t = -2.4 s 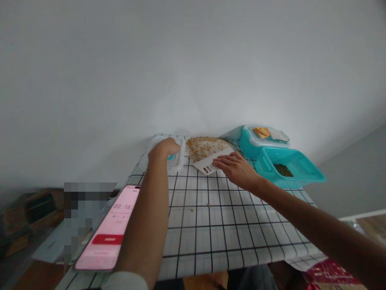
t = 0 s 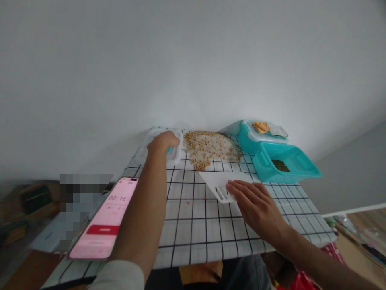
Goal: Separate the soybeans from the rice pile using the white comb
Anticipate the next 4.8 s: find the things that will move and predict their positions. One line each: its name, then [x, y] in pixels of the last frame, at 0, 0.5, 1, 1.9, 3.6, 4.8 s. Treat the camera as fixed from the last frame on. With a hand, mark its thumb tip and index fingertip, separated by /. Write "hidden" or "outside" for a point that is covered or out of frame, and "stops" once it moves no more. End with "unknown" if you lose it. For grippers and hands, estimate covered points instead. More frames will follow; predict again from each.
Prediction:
white slotted plastic comb: [226, 184] [209, 234] [215, 208] [212, 173] [225, 169] [240, 173]
right hand: [239, 202]/[225, 189] [200, 262]/[191, 238] [212, 228]/[203, 203] [224, 183]/[210, 176] [237, 182]/[224, 172] [255, 184]/[244, 175]

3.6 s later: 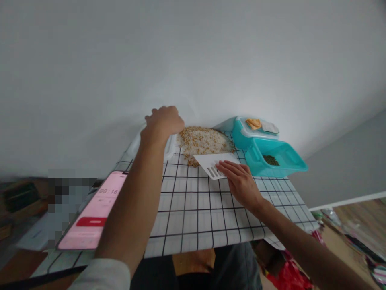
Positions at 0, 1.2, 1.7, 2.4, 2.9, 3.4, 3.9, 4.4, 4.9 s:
white slotted plastic comb: [217, 164] [232, 166] [218, 155] [217, 153] [205, 158] [212, 169] [208, 163] [215, 170] [209, 167]
left hand: [185, 117]/[182, 112] [198, 237]/[214, 215] [259, 245]/[267, 229] [252, 241]/[255, 227] [186, 198]/[191, 188] [185, 208]/[189, 192] [183, 210]/[187, 195] [181, 207]/[186, 198] [181, 207]/[186, 197]
right hand: [229, 176]/[217, 166] [246, 177]/[235, 168] [232, 163]/[221, 157] [230, 160]/[217, 156] [214, 167]/[201, 162] [225, 179]/[211, 172] [220, 173]/[205, 167] [229, 179]/[215, 172] [221, 178]/[207, 170]

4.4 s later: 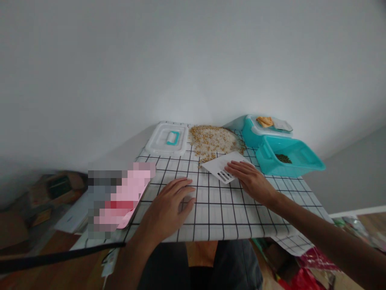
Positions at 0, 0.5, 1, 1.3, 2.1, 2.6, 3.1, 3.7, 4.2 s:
white slotted plastic comb: [225, 166] [219, 163] [219, 162] [218, 164] [212, 148] [210, 153] [211, 153] [211, 155] [213, 157]
right hand: [238, 175]/[224, 168] [231, 174]/[217, 166] [232, 174]/[218, 165] [229, 174]/[215, 166] [221, 145]/[212, 146] [218, 148]/[212, 150] [218, 149]/[213, 151] [219, 151]/[213, 153] [221, 151]/[215, 153]

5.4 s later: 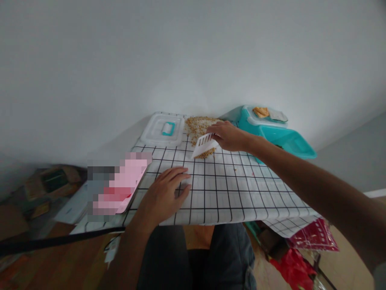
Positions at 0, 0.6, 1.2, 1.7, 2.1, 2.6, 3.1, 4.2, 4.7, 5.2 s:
white slotted plastic comb: [206, 143] [207, 144] [208, 146] [210, 149] [211, 150] [214, 151] [215, 153] [221, 164] [218, 163] [216, 167]
small bunch of soybeans: [207, 153] [208, 154] [210, 156] [211, 158] [212, 160] [212, 161] [212, 163] [211, 163] [211, 163] [210, 167]
right hand: [213, 136]/[208, 138] [214, 136]/[210, 139] [216, 139]/[211, 141] [218, 140]/[213, 143] [220, 141]/[215, 144] [222, 143]/[216, 145] [224, 145]/[218, 149] [233, 172]/[222, 165] [231, 170]/[220, 163] [230, 175]/[219, 169]

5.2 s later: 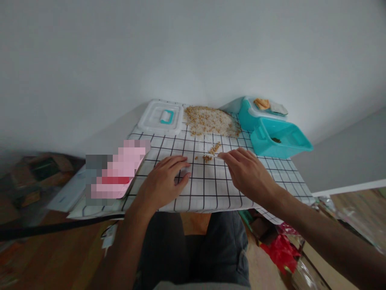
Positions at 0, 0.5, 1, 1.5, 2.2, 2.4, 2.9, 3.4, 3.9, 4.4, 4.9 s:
white slotted plastic comb: [216, 155] [213, 159] [214, 167] [226, 142] [221, 149] [220, 151] [224, 160] [232, 157] [239, 155] [230, 160] [218, 161]
right hand: [230, 164]/[219, 158] [227, 168]/[216, 161] [228, 179]/[215, 172] [240, 151]/[230, 144] [234, 159]/[225, 153] [234, 164]/[225, 157] [240, 172]/[229, 164] [250, 167]/[239, 160] [251, 159]/[243, 154] [242, 165]/[231, 161] [236, 165]/[225, 160]

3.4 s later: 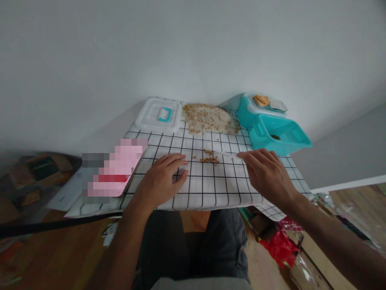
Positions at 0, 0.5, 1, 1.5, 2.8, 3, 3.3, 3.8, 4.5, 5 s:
white slotted plastic comb: [230, 155] [238, 152] [229, 158] [217, 158] [209, 159] [210, 157] [236, 144] [240, 128] [216, 129] [216, 132]
left hand: [187, 172]/[190, 164] [186, 172]/[190, 164] [187, 172]/[190, 165] [187, 172]/[190, 164] [182, 170]/[188, 165] [182, 171]/[187, 165] [182, 171]/[188, 166] [193, 161]/[191, 147] [203, 130]/[204, 123] [205, 134]/[204, 127]
right hand: [248, 164]/[238, 158] [250, 156]/[242, 152] [240, 162]/[230, 158] [234, 162]/[223, 157] [229, 160]/[219, 159] [231, 158]/[221, 156] [255, 152]/[246, 144] [255, 135]/[252, 129] [230, 139]/[225, 135] [227, 142]/[222, 137]

